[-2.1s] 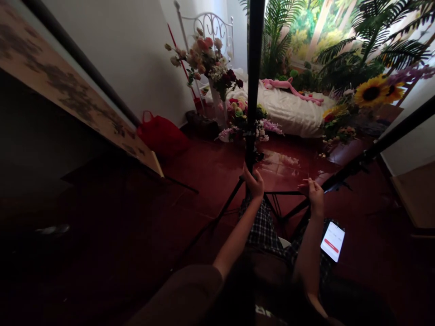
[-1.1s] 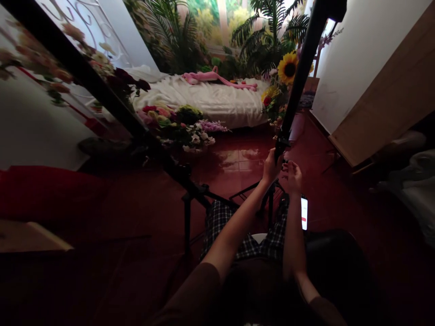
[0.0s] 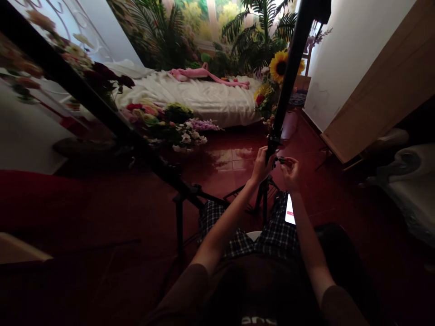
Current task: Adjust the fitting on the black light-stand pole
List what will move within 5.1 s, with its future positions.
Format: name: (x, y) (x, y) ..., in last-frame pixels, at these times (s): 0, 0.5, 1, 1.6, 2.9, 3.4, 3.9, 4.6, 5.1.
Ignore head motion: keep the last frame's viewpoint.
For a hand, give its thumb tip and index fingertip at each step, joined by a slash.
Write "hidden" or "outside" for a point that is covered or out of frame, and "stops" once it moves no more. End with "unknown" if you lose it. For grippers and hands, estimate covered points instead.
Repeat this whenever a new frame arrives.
black light stand: (133, 140) (133, 140) (133, 140) (133, 140) (133, 140) (133, 140) (133, 139) (134, 138) (145, 141)
left hand: (274, 154)/(272, 151) (282, 117)/(282, 113) (284, 113)/(283, 113) (278, 138)/(279, 137) (200, 204)/(203, 204) (141, 168)/(147, 163) (156, 164)/(164, 162) (156, 166)/(165, 165) (154, 166)/(166, 161)
right hand: (282, 165)/(286, 159) (284, 163)/(282, 158) (284, 152)/(281, 152) (284, 158)/(280, 157) (284, 162)/(283, 163) (215, 164)/(214, 172) (172, 163)/(174, 176) (180, 172)/(193, 176) (179, 196)/(181, 185)

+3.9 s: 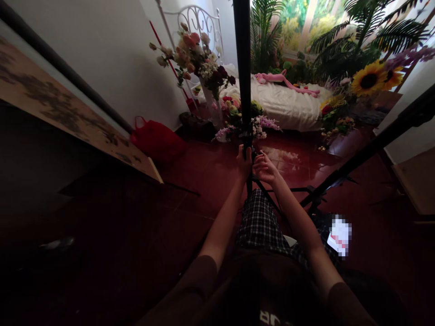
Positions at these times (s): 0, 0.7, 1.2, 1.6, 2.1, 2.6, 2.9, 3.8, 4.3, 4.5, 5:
left hand: (248, 147)/(250, 147) (249, 149)/(250, 149) (248, 148)/(252, 146) (248, 133)/(251, 136) (245, 100)/(248, 108) (246, 103)/(249, 108) (249, 115)/(251, 117) (249, 113)/(252, 118) (249, 128)/(251, 133) (247, 128)/(250, 132) (267, 154)/(255, 144)
right hand: (259, 150)/(258, 161) (261, 158)/(266, 165) (244, 175)/(247, 167) (243, 174)/(248, 166) (246, 170)/(258, 159) (257, 157)/(256, 162) (259, 149)/(259, 156) (257, 148)/(258, 166) (269, 161)/(262, 172) (305, 169)/(298, 176) (354, 189)/(342, 193)

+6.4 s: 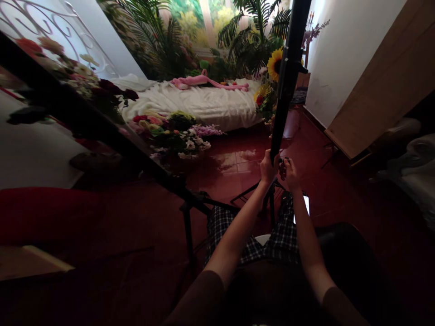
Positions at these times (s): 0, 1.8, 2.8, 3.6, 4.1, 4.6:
right hand: (285, 159)/(283, 165) (262, 133)/(266, 126) (268, 138)/(270, 134) (282, 174)/(284, 160) (285, 169)/(287, 157) (287, 155)/(288, 154)

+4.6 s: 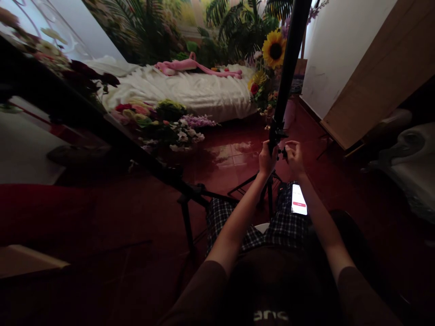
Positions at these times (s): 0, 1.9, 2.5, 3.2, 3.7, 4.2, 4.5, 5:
black light stand: (126, 143) (122, 139) (122, 139) (119, 136) (119, 138) (124, 140) stops
black light stand: (277, 129) (281, 121) stops
left hand: (277, 145)/(273, 143) (144, 154)/(160, 156) (145, 153)/(159, 159) (158, 152)/(157, 155) unknown
right hand: (286, 145)/(286, 144) (177, 167)/(170, 166) (177, 175)/(173, 170) (64, 108)/(58, 83) (105, 154)/(105, 130) (136, 164)/(138, 149) (170, 178)/(163, 172) (174, 169)/(172, 169)

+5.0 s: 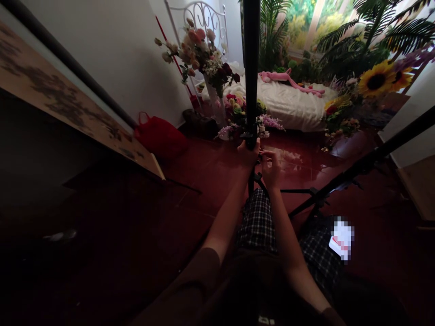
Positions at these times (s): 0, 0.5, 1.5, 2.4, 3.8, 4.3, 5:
black light stand: (251, 125) (252, 125) (245, 132) (244, 133) (243, 138) stops
left hand: (259, 138)/(257, 145) (259, 144)/(256, 152) (254, 156)/(251, 162) (250, 163)/(248, 163) (356, 172)/(350, 173) stops
right hand: (265, 155)/(262, 155) (260, 158)/(261, 155) (260, 162)/(260, 163) (270, 168)/(268, 168) (364, 182)/(354, 186) (357, 185)/(359, 182) (361, 181)/(364, 178)

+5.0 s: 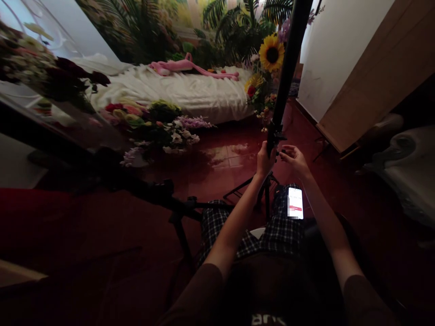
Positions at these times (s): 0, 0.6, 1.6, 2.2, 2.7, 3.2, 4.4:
black light stand: (112, 170) (112, 170) (112, 170) (112, 170) (112, 170) (112, 170) (105, 156)
left hand: (275, 146)/(274, 144) (277, 148)/(270, 138) (276, 147)/(273, 147) (276, 147)/(273, 147) (277, 146)/(273, 147) (264, 183)/(263, 176) (140, 186)/(147, 180)
right hand: (280, 152)/(284, 147) (256, 138)/(264, 137) (280, 144)/(283, 135) (283, 152)/(282, 145) (281, 149)/(278, 149) (285, 155)/(284, 155) (164, 178)/(169, 185)

